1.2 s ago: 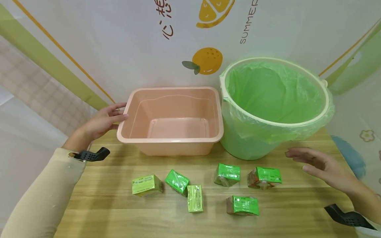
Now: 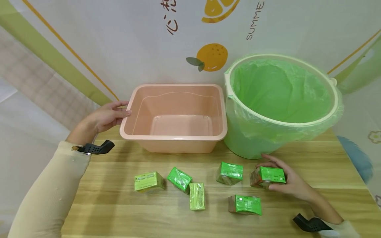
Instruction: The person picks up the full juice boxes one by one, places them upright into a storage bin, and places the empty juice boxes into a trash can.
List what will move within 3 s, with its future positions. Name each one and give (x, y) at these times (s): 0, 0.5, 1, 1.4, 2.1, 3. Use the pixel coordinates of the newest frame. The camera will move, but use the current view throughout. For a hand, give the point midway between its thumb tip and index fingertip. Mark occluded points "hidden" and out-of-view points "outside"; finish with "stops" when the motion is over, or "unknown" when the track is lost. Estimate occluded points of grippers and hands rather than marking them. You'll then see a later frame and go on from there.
red juice box with green top: (268, 177) (268, 176) (274, 173) (277, 169) (253, 141) (194, 103)
right hand: (265, 172) (262, 175) (267, 169) (269, 164) (243, 131) (180, 89)

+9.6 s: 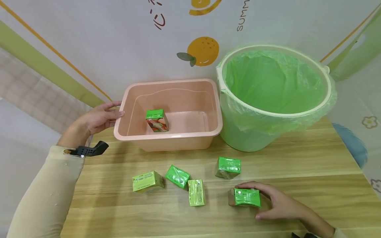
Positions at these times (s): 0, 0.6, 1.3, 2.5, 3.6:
red juice box with green top: (244, 197) (244, 197) (248, 195) (241, 135) (168, 83)
right hand: (246, 201) (234, 198) (236, 198) (227, 133) (160, 77)

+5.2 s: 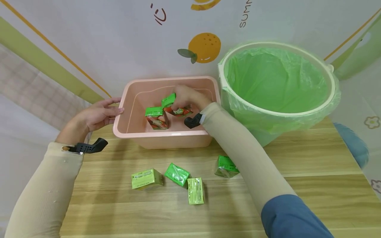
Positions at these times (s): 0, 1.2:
red juice box with green top: (176, 105) (175, 115)
right hand: (171, 106) (172, 114)

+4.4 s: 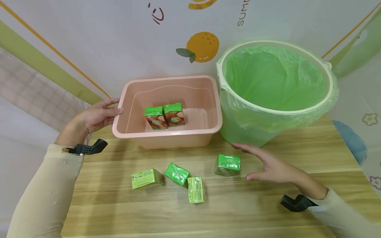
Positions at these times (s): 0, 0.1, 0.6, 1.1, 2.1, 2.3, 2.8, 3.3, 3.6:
green juice box: (228, 165) (228, 165) (228, 165) (228, 165) (229, 162) (231, 158) (228, 138) (203, 112) (181, 97)
right hand: (238, 162) (236, 163) (224, 162) (219, 162) (220, 160) (221, 154) (217, 132) (191, 103) (169, 87)

